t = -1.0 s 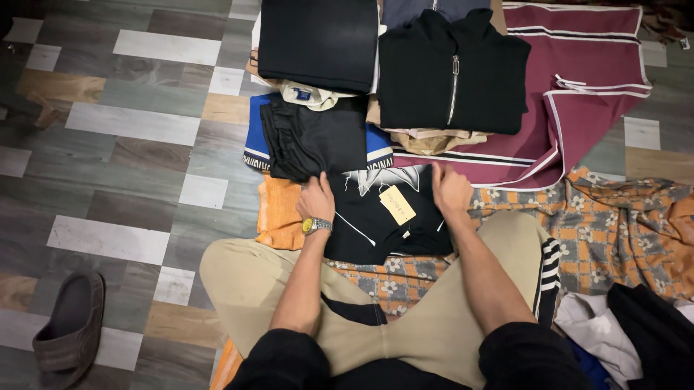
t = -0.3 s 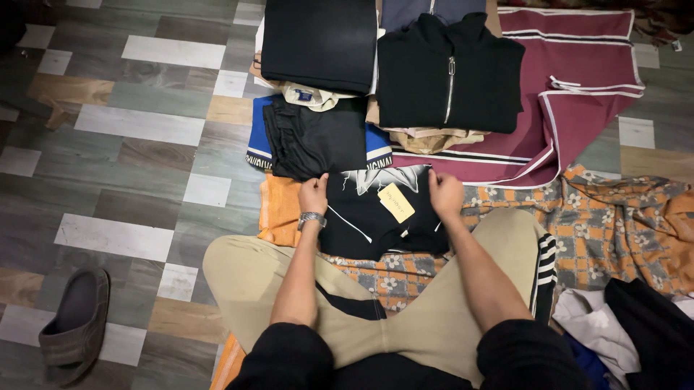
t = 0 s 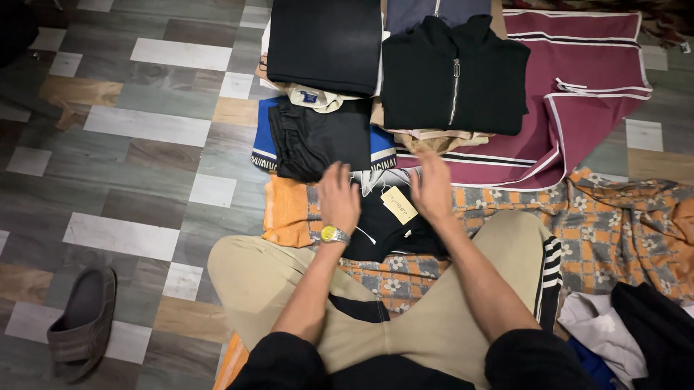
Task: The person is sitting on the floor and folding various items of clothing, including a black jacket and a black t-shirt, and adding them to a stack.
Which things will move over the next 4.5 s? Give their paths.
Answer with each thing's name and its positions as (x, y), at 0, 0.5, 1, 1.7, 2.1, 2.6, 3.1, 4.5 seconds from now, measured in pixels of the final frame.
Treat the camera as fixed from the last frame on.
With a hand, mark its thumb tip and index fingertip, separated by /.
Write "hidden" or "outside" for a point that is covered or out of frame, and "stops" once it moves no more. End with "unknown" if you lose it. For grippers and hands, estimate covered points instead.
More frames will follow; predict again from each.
black printed t-shirt with yellow tag: (386, 213) (388, 217) (388, 216) (392, 222) (393, 210) (385, 220) (383, 222) (321, 31)
left hand: (355, 184)/(347, 167) (347, 202)/(328, 182) (333, 220)/(324, 219) (331, 215)/(336, 221) (329, 214)/(332, 210) (335, 237)/(328, 240) (336, 228)/(336, 228) (340, 181)/(351, 184)
right hand: (411, 173)/(415, 158) (433, 186)/(449, 173) (426, 208)/(441, 216) (443, 199)/(437, 207) (469, 195)/(454, 193) (432, 220)/(443, 229) (413, 225)/(423, 220) (397, 185)/(388, 177)

